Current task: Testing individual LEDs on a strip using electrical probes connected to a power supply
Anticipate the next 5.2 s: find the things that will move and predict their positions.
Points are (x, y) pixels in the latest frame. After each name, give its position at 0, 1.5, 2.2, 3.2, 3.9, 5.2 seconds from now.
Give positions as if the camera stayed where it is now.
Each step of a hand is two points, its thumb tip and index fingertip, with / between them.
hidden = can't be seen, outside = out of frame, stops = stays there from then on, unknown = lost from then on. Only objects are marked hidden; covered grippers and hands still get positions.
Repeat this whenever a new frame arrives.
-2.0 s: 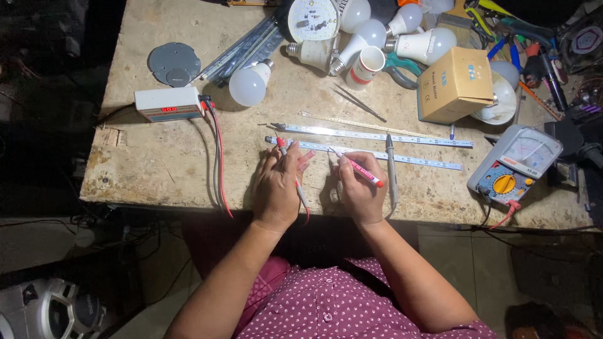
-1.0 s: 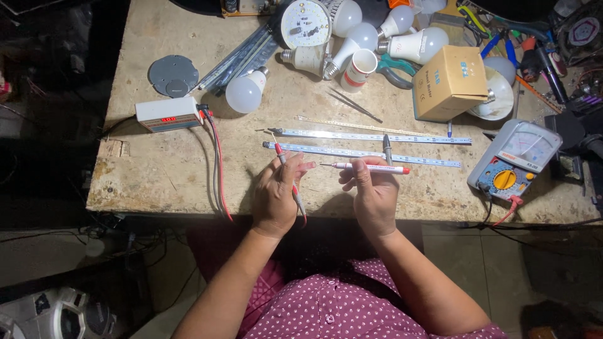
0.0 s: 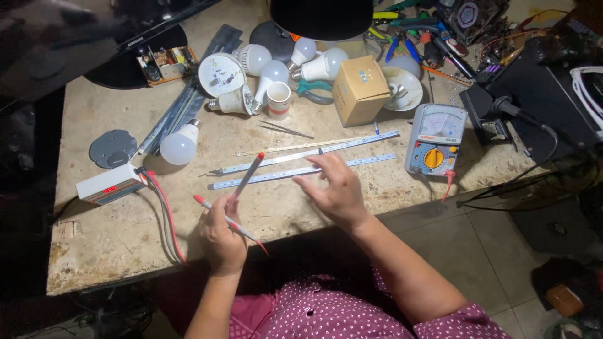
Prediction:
red and white marker pen: (248, 176) (245, 158) (247, 158) (270, 144) stops
red-tipped test probe: (226, 219) (229, 208) (217, 200) (223, 221) (239, 209) (247, 209)
black-tipped gray test probe: (322, 158) (322, 158) (343, 178) (345, 178) (314, 175) (298, 184)
left hand: (235, 201)/(230, 197) (234, 190)/(231, 188) (227, 186)/(225, 183) (229, 203)/(220, 182) (248, 195)/(243, 193) (255, 196)/(252, 194)
right hand: (294, 179)/(305, 158) (355, 157)/(352, 148) (346, 176)/(336, 168) (330, 176)/(330, 162) (295, 172)/(296, 167) (281, 183)/(280, 179)

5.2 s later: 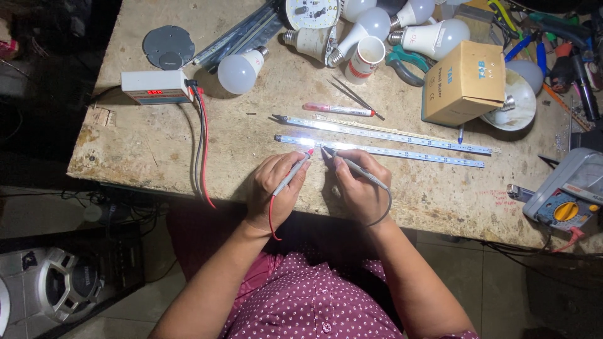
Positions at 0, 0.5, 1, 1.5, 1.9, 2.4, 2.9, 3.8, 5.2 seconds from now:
red-tipped test probe: (293, 172) (293, 173) (293, 173) (288, 174) (288, 174) (287, 173) (282, 172) (274, 173) (270, 173)
black-tipped gray test probe: (357, 169) (358, 168) (357, 164) (357, 165) (355, 165) (346, 171) (346, 170) (332, 166) (319, 170)
left hand: (307, 163)/(304, 159) (308, 164)/(305, 160) (309, 163)/(306, 159) (301, 162)/(299, 157) (301, 162)/(298, 158) (302, 161)/(298, 158) (297, 162)/(294, 157) (286, 159)/(282, 156) (279, 160)/(274, 157)
right hand: (338, 159)/(339, 155) (338, 160)/(338, 155) (338, 156)/(339, 154) (340, 156)/(340, 153) (334, 156)/(334, 151) (327, 160)/(328, 155) (329, 160)/(329, 156) (311, 158)/(312, 151) (299, 159)/(302, 154)

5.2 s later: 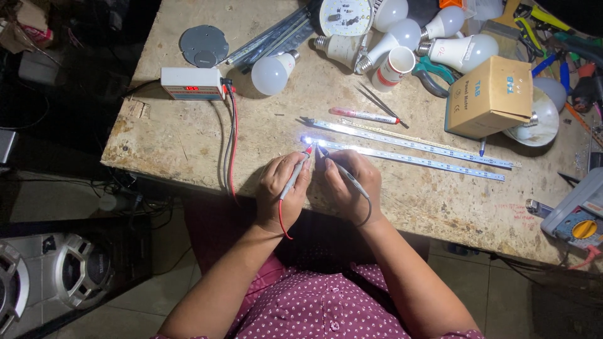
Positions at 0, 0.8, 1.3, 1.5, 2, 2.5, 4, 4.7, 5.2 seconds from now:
red-tipped test probe: (295, 173) (267, 167) (277, 185) stops
black-tipped gray test probe: (345, 173) (287, 179) stops
white LED backlight strip: (401, 158) (401, 158) (401, 161) (406, 143) (406, 155) (414, 138) (427, 143) stops
white LED backlight strip: (408, 143) (408, 143) (408, 143) (408, 143) (408, 143) (417, 135) (431, 138) stops
antistatic sleeve with wired LED strip: (267, 38) (267, 38) (267, 38) (267, 38) (337, 4) outside (270, 51) (241, 72) (268, 35)
antistatic sleeve of thin LED strips: (279, 44) (279, 44) (279, 44) (279, 44) (349, 13) outside (316, 87) (387, 86) (426, 90)
left hand: (307, 162)/(303, 158) (267, 153)/(270, 134) (264, 105)/(265, 90) (264, 39)/(260, 31) (274, 51)/(267, 37) outside (302, 116)/(282, 106) (287, 103)/(261, 103) (294, 42)/(274, 52)
right hand: (327, 161)/(330, 157) (297, 151)/(291, 137) (417, 169)/(423, 159) (419, 154)/(423, 150) (412, 162)/(417, 159) (417, 147)/(421, 146) (376, 133)/(366, 130) (451, 160)/(443, 154) (471, 179)/(465, 176)

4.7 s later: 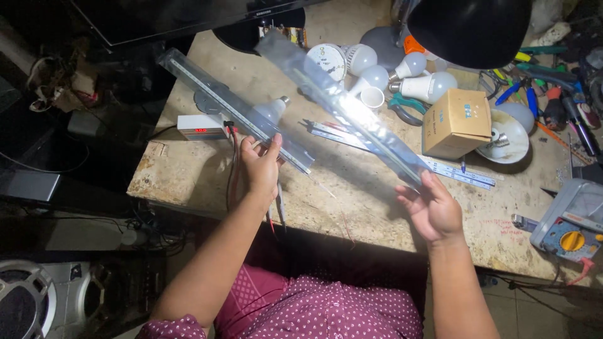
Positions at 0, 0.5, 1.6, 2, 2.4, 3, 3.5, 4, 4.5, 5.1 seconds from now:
antistatic sleeve with wired LED strip: (236, 109) (261, 82) (266, 66) (273, 66) stops
antistatic sleeve of thin LED strips: (344, 111) (384, 114) (449, 131) (368, 119) (310, 111) (299, 132) (273, 171) (255, 179) (278, 162) (279, 164)
left hand: (279, 133)/(259, 136) (285, 86)/(270, 95) (295, 79)/(294, 78) (309, 84)/(324, 82) (311, 86)/(317, 69) (273, 87)/(286, 91) (246, 142)/(263, 139) (338, 191)/(336, 191) (348, 190)/(349, 192) (345, 193)/(346, 195)
right hand: (426, 175)/(417, 169) (450, 191)/(444, 189) (469, 195)/(462, 188) (442, 193)/(434, 192) (399, 187)/(379, 179) (389, 199)/(393, 191) (371, 204)/(379, 197) (362, 196)/(371, 185) (375, 203)/(377, 195) (382, 200)/(374, 201)

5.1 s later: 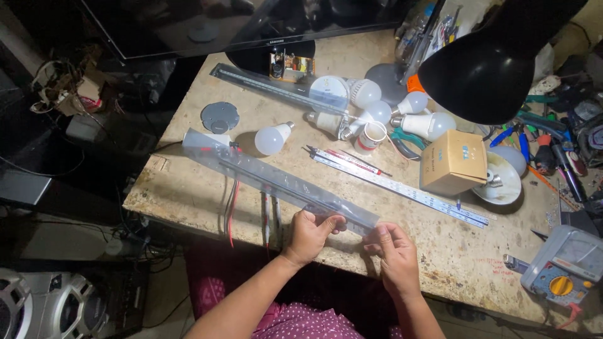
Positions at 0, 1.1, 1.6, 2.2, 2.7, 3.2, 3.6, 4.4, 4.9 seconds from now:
antistatic sleeve of thin LED strips: (281, 185) (279, 177) (279, 179) (273, 175) (274, 178) (266, 179) (272, 183) (273, 186) (277, 188)
thin white LED strip: hidden hidden (306, 195) (314, 200) (316, 200) (315, 196) (324, 198) (329, 202) (330, 203)
left hand: (344, 218)/(344, 220) (343, 218)/(342, 223) (341, 213)/(340, 220) (329, 203)/(329, 207) (330, 205)/(330, 207) (323, 208)/(322, 210) (332, 208)/(331, 212) (336, 207)/(336, 212) (336, 208)/(337, 211)
right hand: (380, 227)/(371, 227) (369, 237)/(370, 225) (386, 228)/(384, 223) (403, 225)/(398, 232) (403, 225)/(398, 233) (399, 217)/(392, 216) (384, 220)/(382, 221) (388, 219)/(385, 221) (391, 219)/(384, 223)

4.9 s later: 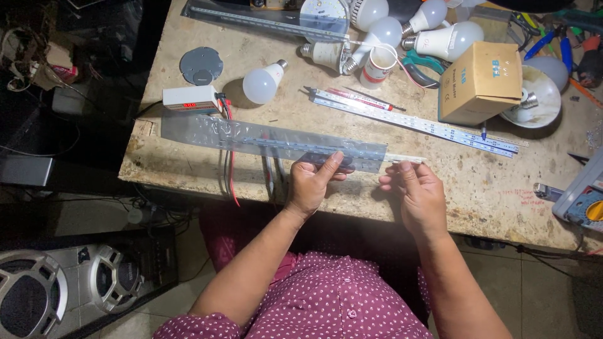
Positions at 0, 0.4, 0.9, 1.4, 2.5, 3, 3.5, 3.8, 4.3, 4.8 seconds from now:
antistatic sleeve of thin LED strips: (273, 141) (271, 140) (266, 137) (185, 140) (258, 153) (265, 162) (260, 158) (267, 161) (277, 139) (250, 50)
thin white LED strip: (336, 151) (334, 153) (339, 150) (390, 152) (382, 161) stops
left hand: (341, 156)/(342, 158) (340, 157)/(340, 159) (333, 153)/(334, 155) (254, 129)/(255, 134) (334, 169)/(336, 172) (341, 179)/(341, 183) (340, 179)/(342, 183) (348, 181)/(349, 184) (354, 159)/(358, 176) (296, 36)/(309, 58)
right hand: (404, 160)/(396, 166) (410, 160)/(401, 160) (434, 160)/(423, 156) (485, 166)/(472, 166) (407, 166)/(402, 143) (411, 173)/(412, 167) (393, 184)/(393, 174) (387, 189)/(391, 180) (388, 189)/(409, 154) (404, 199)/(405, 183)

